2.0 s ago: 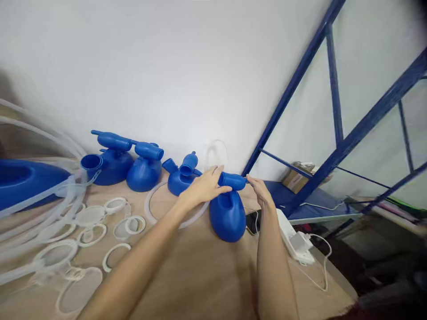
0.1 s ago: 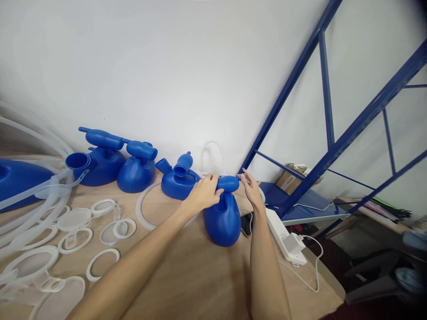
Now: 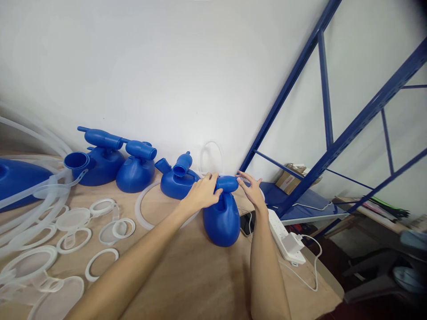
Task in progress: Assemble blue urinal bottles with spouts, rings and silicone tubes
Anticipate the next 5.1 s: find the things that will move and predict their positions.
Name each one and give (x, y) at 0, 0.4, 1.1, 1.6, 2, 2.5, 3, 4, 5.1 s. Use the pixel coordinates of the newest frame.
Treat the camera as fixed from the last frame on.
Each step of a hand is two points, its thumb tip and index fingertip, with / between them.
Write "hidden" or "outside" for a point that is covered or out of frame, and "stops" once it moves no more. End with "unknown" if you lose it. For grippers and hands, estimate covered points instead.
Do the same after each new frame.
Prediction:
blue urinal bottle: (222, 220) (222, 220) (222, 220) (222, 220) (222, 220) (222, 220) (222, 220) (231, 224) (232, 227)
blue funnel spout: (227, 184) (225, 186) (227, 186) (227, 186) (230, 187) (229, 186) (233, 188) (232, 190) (242, 193)
translucent silicone tube with cap: (211, 143) (212, 144) (212, 145) (212, 145) (210, 145) (215, 145) (220, 147) (216, 149) (210, 150)
left hand: (221, 189)/(220, 179) (225, 190)/(219, 180) (225, 190)/(220, 180) (225, 190)/(220, 180) (230, 193)/(224, 180) (217, 179)/(222, 173) (227, 186)/(232, 178) (227, 185)/(228, 186) (226, 177)/(227, 180)
right hand: (236, 179)/(237, 172) (232, 188)/(239, 169) (235, 186)/(238, 181) (236, 185)/(242, 182) (254, 181)/(255, 186) (272, 178)/(273, 181) (238, 174)/(240, 169) (238, 177)/(234, 172) (247, 181)/(241, 184)

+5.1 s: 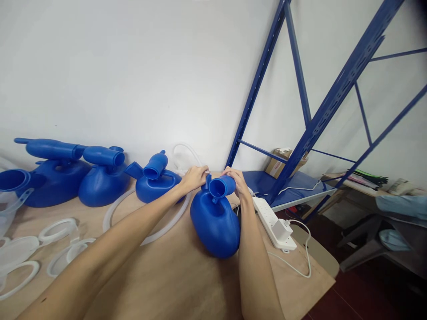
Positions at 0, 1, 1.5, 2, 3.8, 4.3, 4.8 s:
blue funnel spout: (223, 187) (212, 193) (208, 193) stops
translucent silicone tube with cap: (183, 146) (183, 143) (187, 118) (194, 68) (183, 116) outside outside
left hand: (207, 172)/(209, 175) (184, 138)/(184, 137) unknown
right hand: (227, 173)/(222, 177) (215, 177)/(212, 181) (237, 167)/(235, 165) (256, 181)/(257, 179) (238, 131)/(240, 124) (220, 104)/(224, 86) outside/(27, 229)

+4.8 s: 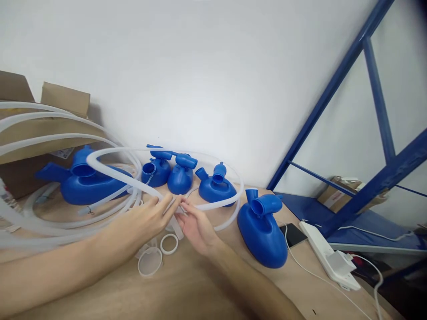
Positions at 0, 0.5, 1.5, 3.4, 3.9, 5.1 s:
blue urinal bottle: (263, 236) (263, 236) (263, 236) (263, 239) (205, 236) (216, 240)
blue funnel spout: (266, 205) (266, 205) (266, 205) (269, 209) (214, 200) (219, 207)
translucent silicone tube with cap: (160, 151) (197, 150) (213, 192) (250, 188) stops
left hand: (154, 218)/(181, 205) (180, 173)/(200, 175) (230, 228)/(236, 207) unknown
right hand: (180, 204)/(181, 198) (207, 184)/(199, 184) (205, 258)/(198, 250) (275, 226)/(271, 217) (221, 216)/(217, 205) (218, 222)/(228, 195)

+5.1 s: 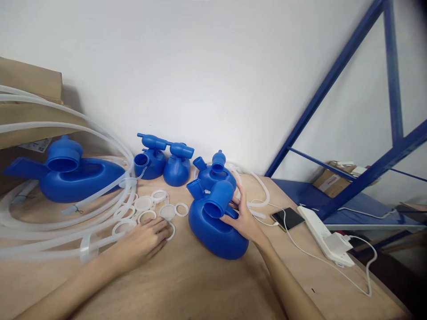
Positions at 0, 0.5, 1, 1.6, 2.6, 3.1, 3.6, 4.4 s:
blue funnel spout: (220, 198) (219, 198) (219, 196) (216, 198) (220, 199) (215, 199) (216, 188) (215, 188)
white plastic ring: (167, 230) (182, 189) (185, 188) (182, 193) (187, 197) (190, 202) stops
white plastic ring: (181, 210) (181, 210) (181, 210) (181, 210) (181, 210) (181, 210) (178, 199) (195, 174)
left hand: (166, 236)/(170, 236) (181, 197)/(184, 192) (189, 190)/(190, 182) (182, 200)/(190, 187) (197, 203)/(202, 191) (174, 199)/(172, 201) (172, 203)/(172, 206) (200, 181)/(186, 185)
right hand: (219, 213)/(229, 185) (221, 215)/(228, 175) (218, 215)/(216, 172) (214, 216)/(216, 176) (217, 211)/(219, 182) (228, 206)/(210, 189) (223, 190)/(219, 191) (216, 189)/(217, 183)

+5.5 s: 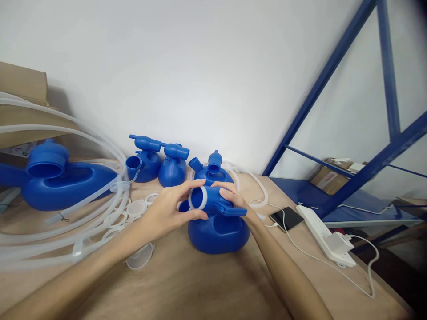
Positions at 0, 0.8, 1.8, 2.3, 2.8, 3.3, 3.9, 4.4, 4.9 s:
blue funnel spout: (211, 200) (204, 183) (199, 192) (198, 192) (198, 192) (205, 186) (216, 178) stops
white plastic ring: (197, 198) (193, 173) (186, 189) (186, 189) (185, 189) (193, 180) (208, 166) (206, 164) (205, 164)
translucent silicone tube with strap cap: (73, 132) (73, 132) (68, 133) (70, 133) (22, 201) (37, 182) (86, 173) (92, 180) (88, 175)
left hand: (210, 213)/(207, 183) (136, 223)/(155, 209) (137, 193)/(132, 186) (115, 189)/(128, 171) (153, 203)/(168, 197) (186, 204)/(188, 205) (200, 224)/(199, 194) (200, 218)/(199, 192) (194, 205)/(192, 194)
right hand: (217, 188)/(213, 195) (205, 182)/(206, 181) (196, 184)/(203, 186) (196, 184)/(202, 185) (196, 185)/(202, 186) (207, 176)/(204, 183) (224, 173)/(210, 183) (223, 172)/(209, 181) (222, 171)/(207, 180)

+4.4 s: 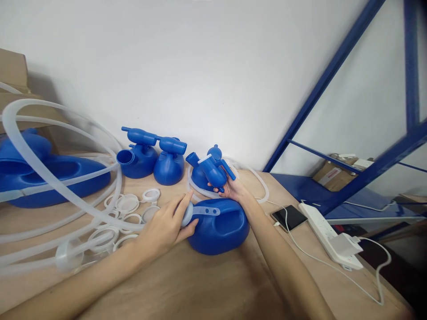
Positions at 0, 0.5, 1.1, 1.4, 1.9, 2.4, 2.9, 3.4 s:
blue funnel spout: (213, 172) (212, 172) (205, 178) (203, 179) stops
white plastic ring: (204, 159) (203, 158) (193, 168) (189, 171) stops
translucent silicone tube with strap cap: (47, 176) (55, 169) (33, 172) outside (26, 198) (30, 200) (40, 204) (19, 194)
left hand: (196, 218)/(195, 189) (190, 203)/(188, 191) (197, 201)/(185, 190) (197, 199)/(196, 196) (196, 203)/(196, 202) (199, 202)/(195, 200) (196, 202)/(197, 200) (195, 202)/(196, 202)
right hand: (223, 167)/(207, 177) (221, 166)/(205, 176) (211, 167)/(207, 179) (208, 168)/(207, 182) (206, 170)/(205, 185) (205, 170)/(204, 185) (206, 170)/(206, 186) (207, 170)/(208, 187)

